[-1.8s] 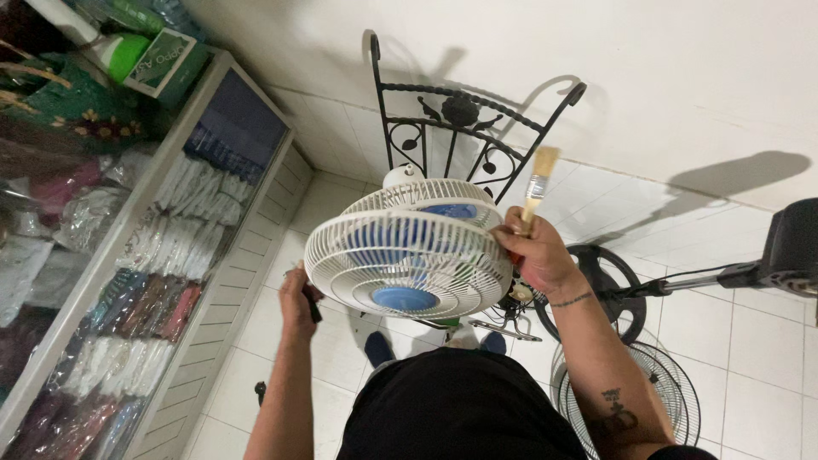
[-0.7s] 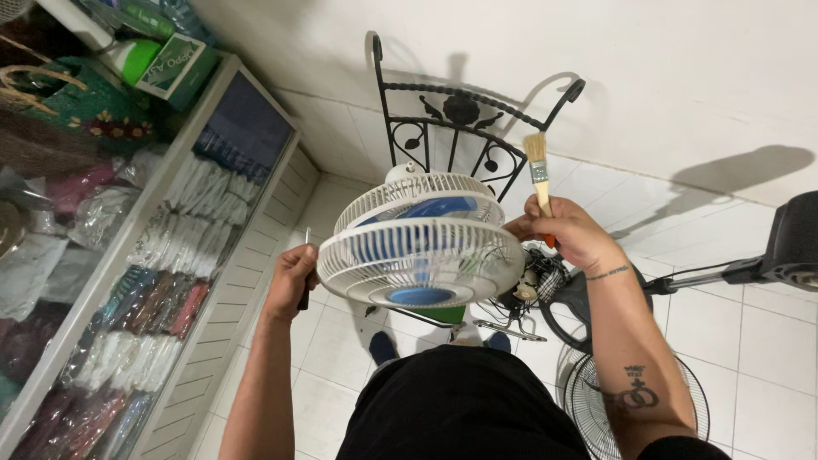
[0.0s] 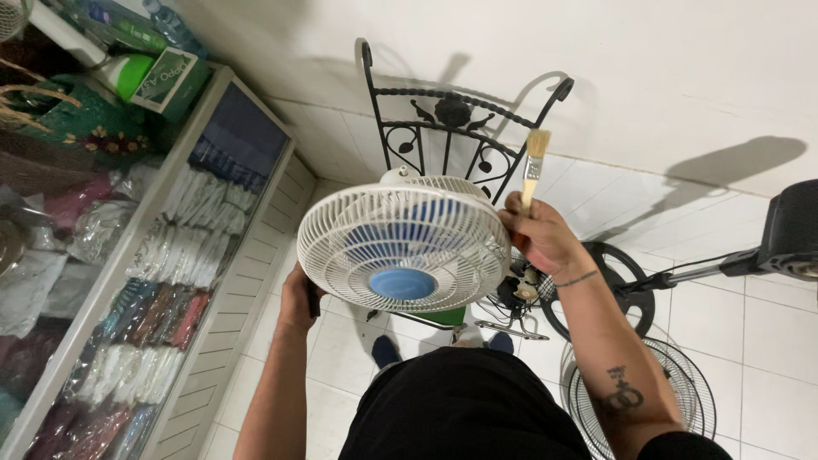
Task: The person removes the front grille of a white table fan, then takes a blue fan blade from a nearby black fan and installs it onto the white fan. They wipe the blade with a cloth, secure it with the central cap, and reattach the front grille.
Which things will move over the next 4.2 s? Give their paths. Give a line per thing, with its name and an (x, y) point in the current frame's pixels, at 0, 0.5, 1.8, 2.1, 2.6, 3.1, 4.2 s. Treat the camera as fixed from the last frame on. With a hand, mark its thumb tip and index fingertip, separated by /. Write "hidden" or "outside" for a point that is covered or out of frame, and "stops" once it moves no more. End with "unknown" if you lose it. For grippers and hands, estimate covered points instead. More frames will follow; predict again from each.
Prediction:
white front fan grille with blue center: (403, 250) (388, 246) (319, 171) (275, 46) outside outside (508, 79)
wooden paintbrush with orange tip: (532, 176) (500, 143) (441, 26) outside outside outside (688, 60)
black-handled screwdriver: (312, 294) (304, 303) (233, 278) (191, 223) (259, 176) (329, 143) (353, 177)
left hand: (307, 260)/(323, 256) (318, 259)/(327, 263) (219, 227)/(227, 201) (165, 175)/(196, 173) (203, 88)/(250, 113) (286, 20)/(328, 82) (316, 75)/(374, 105)
right hand: (503, 216)/(517, 215) (479, 190)/(493, 175) (411, 69)/(425, 61) outside outside outside/(635, 6) (688, 70)/(645, 94)

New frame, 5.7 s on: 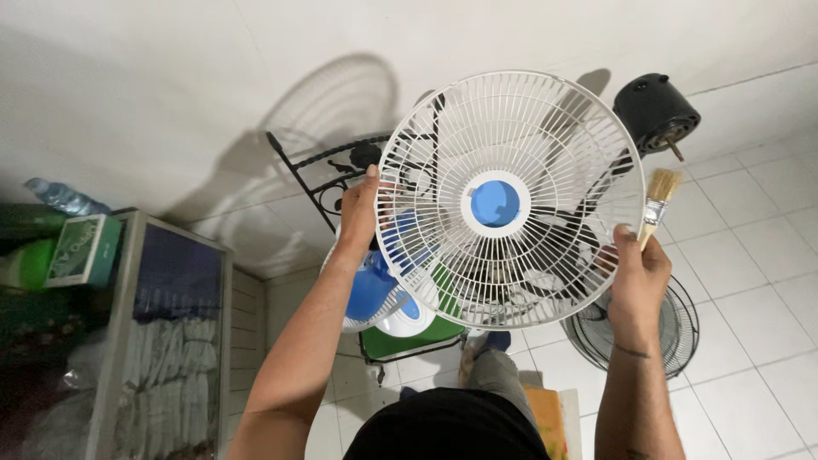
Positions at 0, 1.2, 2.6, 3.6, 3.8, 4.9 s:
white front fan grille with blue center: (506, 201) (483, 166) (468, 164) (558, 285) (527, 290) (405, 283)
wooden paintbrush with orange tip: (652, 217) (624, 187) (599, 179) (695, 205) (642, 196) (473, 195)
black-handled screwdriver: (373, 240) (352, 203) (341, 198) (416, 332) (392, 353) (327, 344)
left hand: (372, 168)/(396, 190) (346, 177)/(374, 180) (358, 180)/(364, 183) (440, 278)/(440, 314) (422, 300)/(416, 314) (363, 332)/(338, 317)
right hand: (624, 228)/(613, 234) (620, 199)/(592, 205) (614, 193)/(572, 196) (659, 214)/(654, 227) (606, 211)/(605, 216) (462, 205)/(461, 218)

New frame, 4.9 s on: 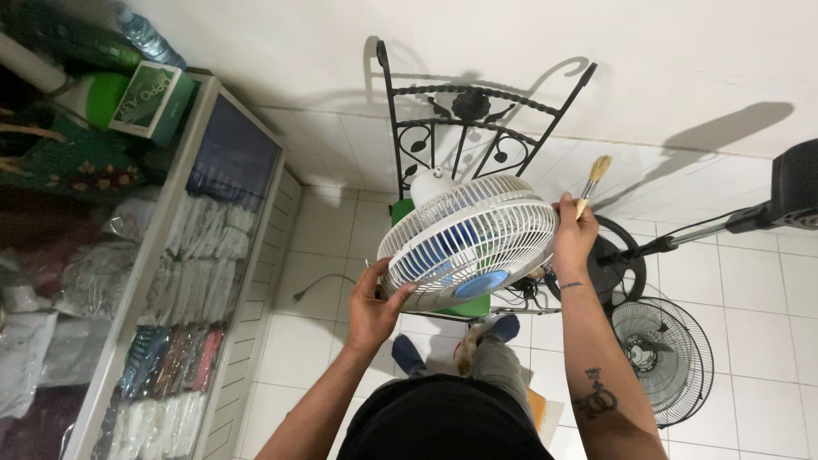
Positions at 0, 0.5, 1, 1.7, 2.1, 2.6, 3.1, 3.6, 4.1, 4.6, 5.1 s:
wooden paintbrush with orange tip: (588, 192) (585, 194) (577, 188) (578, 190) (576, 183) (581, 190) (585, 198) (576, 196) (564, 188) (574, 194) (560, 187)
white table fan with blue blades: (452, 220) (452, 220) (452, 220) (452, 220) (452, 220) (458, 221) (462, 225) (454, 220) (447, 219) (442, 215) (425, 216)
left hand: (415, 286)/(394, 259) (413, 293)/(388, 259) (413, 295)/(387, 264) (418, 295)/(389, 261) (414, 289)/(389, 258) (423, 295)/(395, 265) (427, 299)/(398, 267) (410, 293)/(383, 260) (410, 292)/(384, 260) (415, 293)/(390, 266) (408, 291)/(382, 271)
right hand: (568, 197)/(558, 210) (566, 198)/(556, 207) (563, 191)/(554, 209) (562, 193)/(555, 206) (559, 186)/(554, 200) (564, 186)/(551, 200) (567, 191)/(547, 198) (558, 191)/(538, 194) (546, 183)/(533, 189) (557, 197)/(539, 194) (548, 189)/(526, 190)

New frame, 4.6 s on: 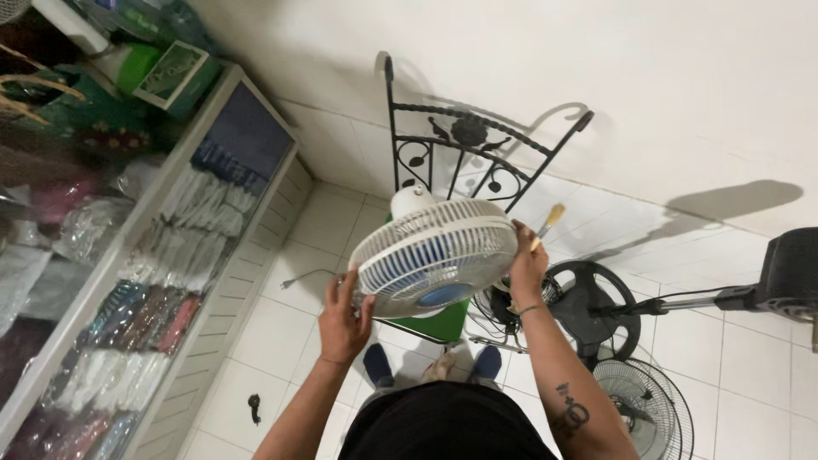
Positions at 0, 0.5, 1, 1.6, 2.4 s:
white front fan grille with blue center: (437, 268) (432, 269) (427, 274) (424, 252) (427, 249)
wooden paintbrush with orange tip: (543, 231) (529, 221) (529, 238) (530, 223) (528, 214)
left hand: (372, 296)/(354, 267) (366, 293)/(345, 270) (360, 289)/(341, 265) (366, 271)/(335, 242) (389, 273)/(340, 237)
right hand: (526, 231)/(512, 226) (516, 221)/(499, 220) (514, 236)/(501, 232) (518, 218)/(503, 214) (516, 211)/(503, 210)

